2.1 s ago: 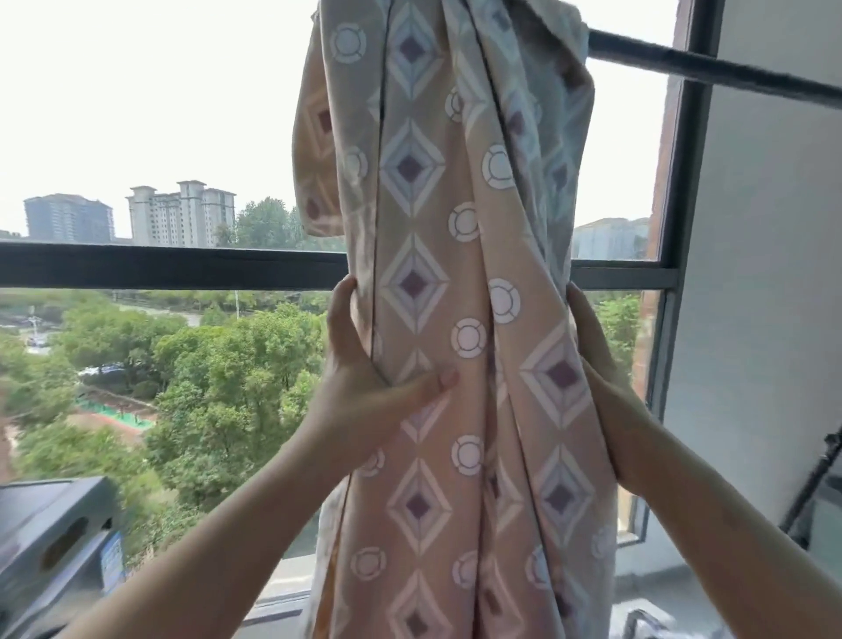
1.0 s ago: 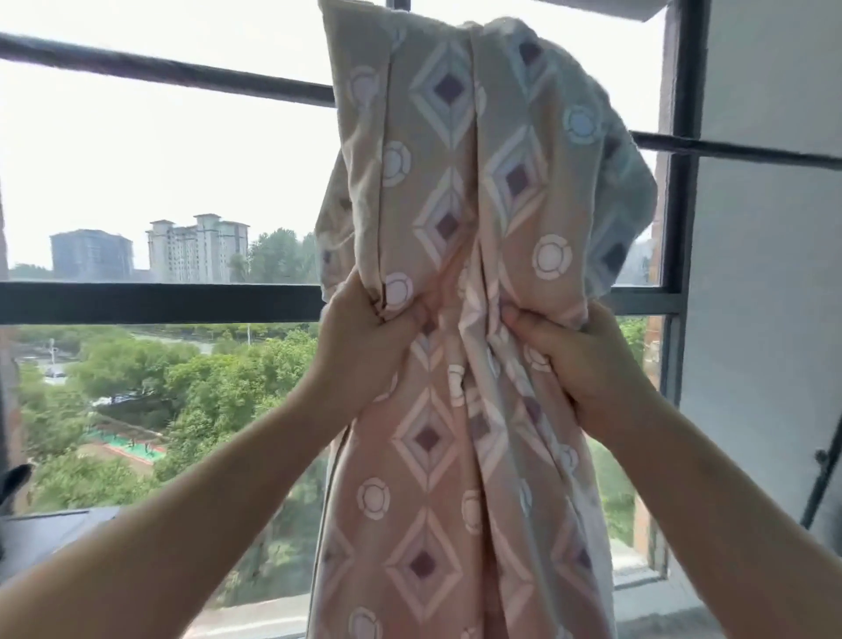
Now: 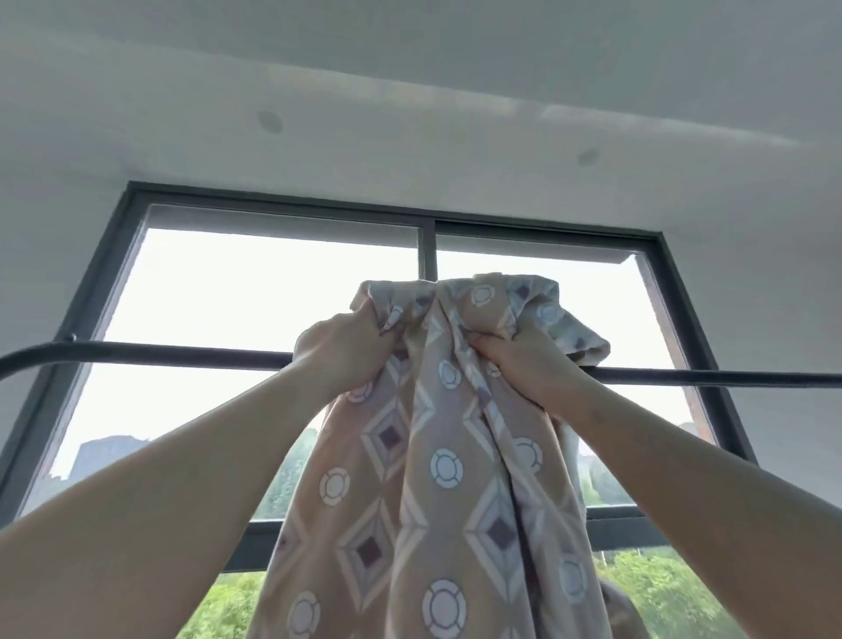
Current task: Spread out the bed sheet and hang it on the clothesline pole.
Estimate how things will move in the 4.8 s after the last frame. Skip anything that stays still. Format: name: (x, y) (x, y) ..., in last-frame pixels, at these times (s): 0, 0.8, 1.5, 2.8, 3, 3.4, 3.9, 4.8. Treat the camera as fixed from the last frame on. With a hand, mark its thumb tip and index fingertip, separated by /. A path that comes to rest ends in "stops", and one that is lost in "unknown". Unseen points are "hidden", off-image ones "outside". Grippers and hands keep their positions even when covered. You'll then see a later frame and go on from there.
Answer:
beige diamond-patterned bed sheet: (441, 461) (454, 567) (459, 630) (445, 538) (443, 550) (445, 546) (487, 527) (497, 512)
left hand: (400, 312)/(374, 309) (394, 327)/(368, 334) (407, 520)/(399, 482) (383, 337)/(370, 347) (388, 347)/(368, 343) (403, 345)/(383, 342) (459, 339)/(432, 336) (446, 348)/(430, 356)
right hand: (467, 328)/(469, 330) (497, 338)/(504, 357) (475, 509)/(503, 428) (491, 343)/(482, 365) (494, 346)/(490, 346) (535, 350)/(517, 352) (518, 353)/(513, 377) (626, 371)/(626, 375)

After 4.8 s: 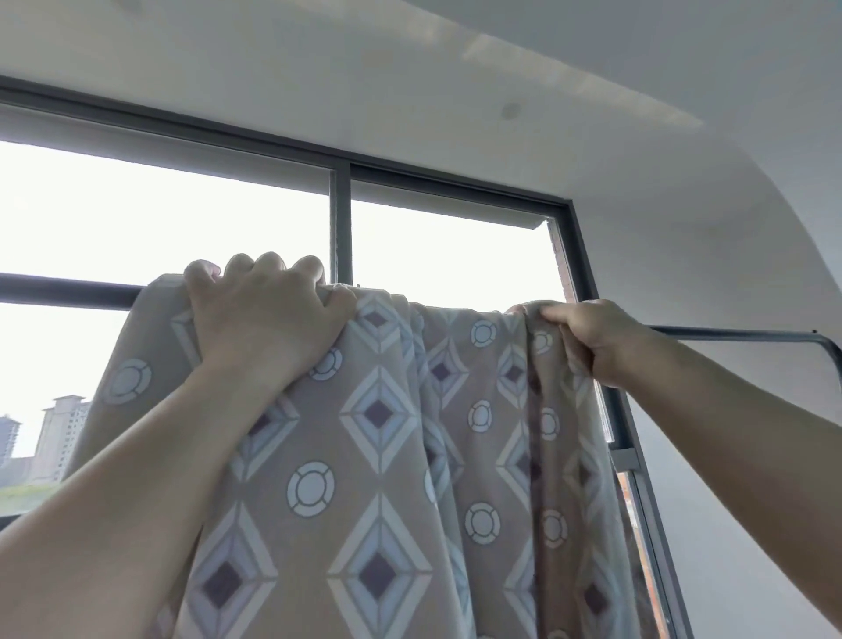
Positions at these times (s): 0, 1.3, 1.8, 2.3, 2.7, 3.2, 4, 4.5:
left hand: (326, 278)/(312, 293) (347, 293)/(347, 289) (281, 248)/(280, 254) (248, 242)/(246, 246) (260, 249)/(254, 257) (365, 298)/(348, 307) (279, 291)/(250, 305) (293, 256)/(283, 299)
right hand: (535, 316)/(534, 320) (496, 300)/(485, 321) (460, 300)/(454, 315) (448, 298)/(448, 313) (412, 299)/(408, 319) (463, 304)/(458, 317) (358, 294)/(352, 304) (407, 287)/(409, 305)

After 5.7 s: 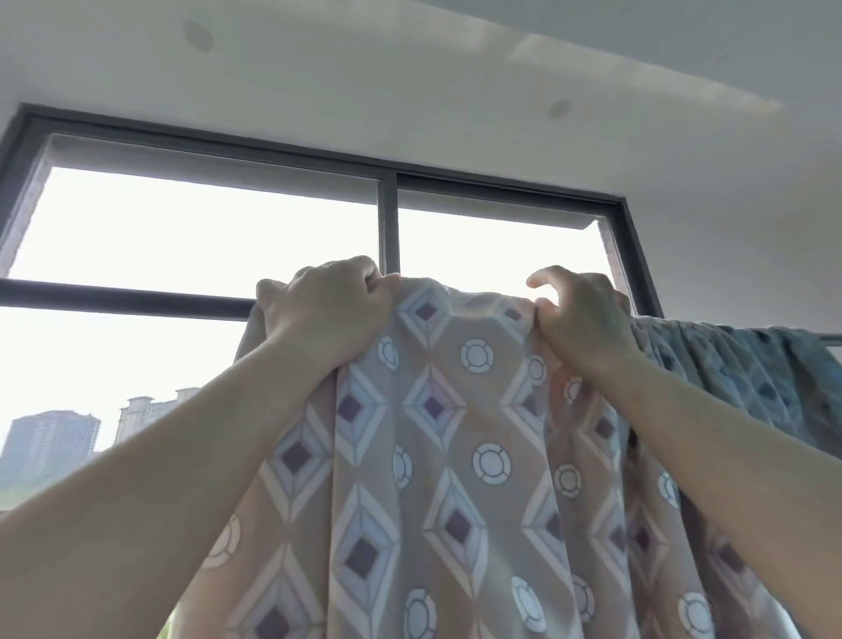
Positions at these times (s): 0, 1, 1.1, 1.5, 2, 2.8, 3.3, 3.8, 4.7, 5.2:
beige diamond-patterned bed sheet: (507, 474) (494, 495) (505, 493) (512, 486) (495, 481) (471, 482) (459, 486) (486, 487) (414, 487) (383, 489)
left hand: (389, 259)/(379, 296) (359, 294)/(374, 297) (380, 292)/(380, 294) (321, 298)/(336, 277) (300, 294)/(319, 275) (286, 291)/(314, 282) (249, 284)/(283, 276) (318, 294)/(329, 287) (274, 285)/(282, 304) (198, 270)/(173, 291)
right hand: (545, 290)/(528, 283) (460, 296)/(455, 316) (468, 299)/(461, 316) (506, 298)/(502, 311) (435, 297)/(438, 311) (493, 299)/(484, 290) (467, 290)/(459, 278) (443, 286)/(436, 283) (426, 297)/(422, 327) (408, 300)/(396, 298)

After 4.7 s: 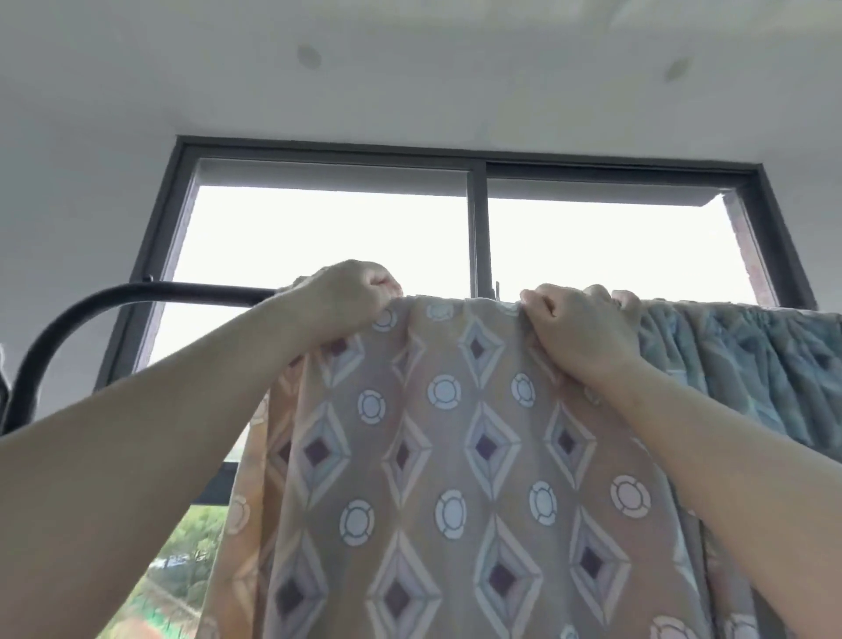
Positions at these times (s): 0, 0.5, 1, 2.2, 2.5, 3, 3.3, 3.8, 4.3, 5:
beige diamond-patterned bed sheet: (526, 474) (497, 474) (430, 469) (210, 475) (222, 480) (225, 477) (215, 483) (215, 474) (219, 480) (494, 485)
left hand: (395, 280)/(401, 298) (334, 269)/(314, 288) (207, 267)/(197, 296) outside outside (37, 256)/(52, 269) outside (9, 246)/(41, 274) outside/(28, 277) (509, 282)/(503, 288)
right hand: (537, 288)/(530, 318) (521, 292)/(505, 290) (390, 286)/(392, 294) (189, 266)/(209, 268) (223, 270)/(236, 260) (233, 270)/(245, 265) (214, 265)/(230, 261) (233, 266)/(241, 268) (228, 274)/(241, 269) (580, 289)/(559, 276)

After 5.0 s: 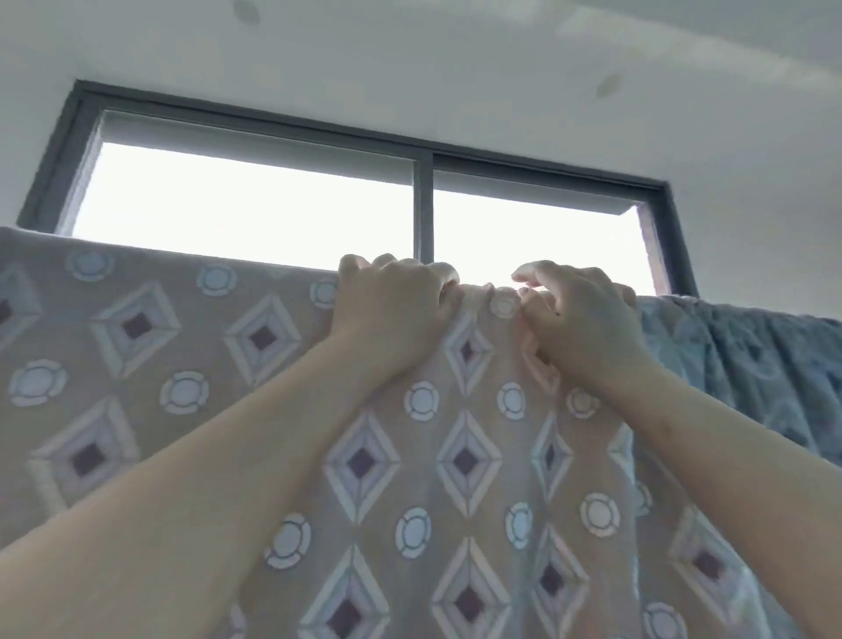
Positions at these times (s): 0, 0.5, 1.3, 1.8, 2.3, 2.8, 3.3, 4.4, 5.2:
beige diamond-patterned bed sheet: (441, 468) (475, 463) (544, 454) (575, 457) (610, 454) (617, 447) (622, 446) (721, 440) (729, 426)
left hand: (461, 272)/(454, 278) (447, 272)/(427, 290) (582, 303)/(541, 315) (667, 305)/(619, 307) (717, 303)/(675, 306) (728, 303)/(698, 307) (754, 307)/(727, 302) (839, 302)/(796, 290) outside
right hand: (526, 282)/(506, 269) (574, 294)/(552, 299) (667, 301)/(658, 320) (723, 307)/(695, 316) (759, 320)/(732, 302) (787, 321)/(761, 303) (783, 321)/(760, 307) outside/(840, 321) outside

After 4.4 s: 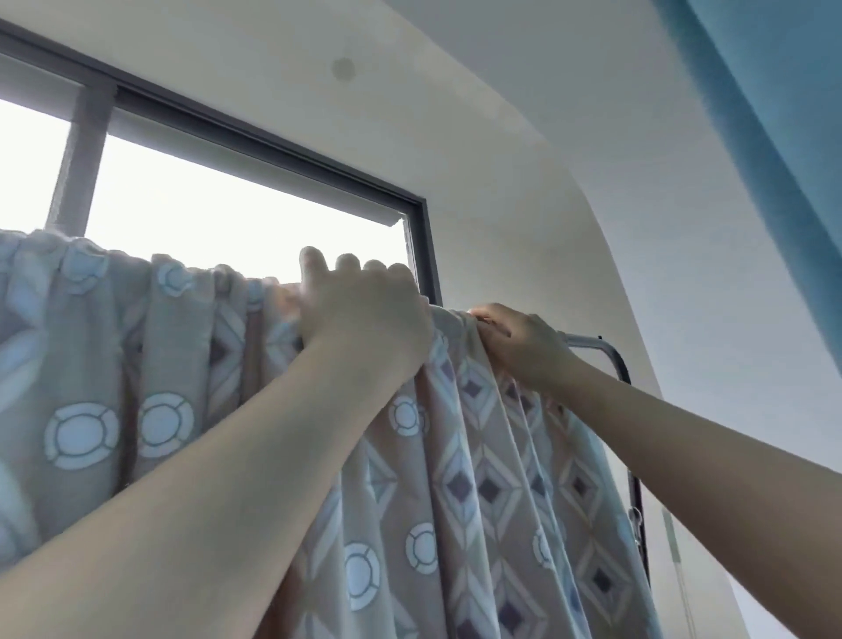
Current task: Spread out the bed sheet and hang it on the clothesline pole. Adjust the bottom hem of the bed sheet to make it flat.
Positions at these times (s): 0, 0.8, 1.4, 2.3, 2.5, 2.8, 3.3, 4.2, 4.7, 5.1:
beige diamond-patterned bed sheet: (368, 474) (393, 450) (439, 454) (496, 458) (449, 406) outside stops
left hand: (419, 281)/(393, 268) (503, 313)/(471, 325) (558, 327)/(526, 327) unknown
right hand: (469, 311)/(458, 316) (536, 333)/(515, 326) (582, 330)/(585, 337) (617, 319)/(604, 318) (629, 346)/(622, 346) (704, 409)/(703, 396) outside outside outside outside

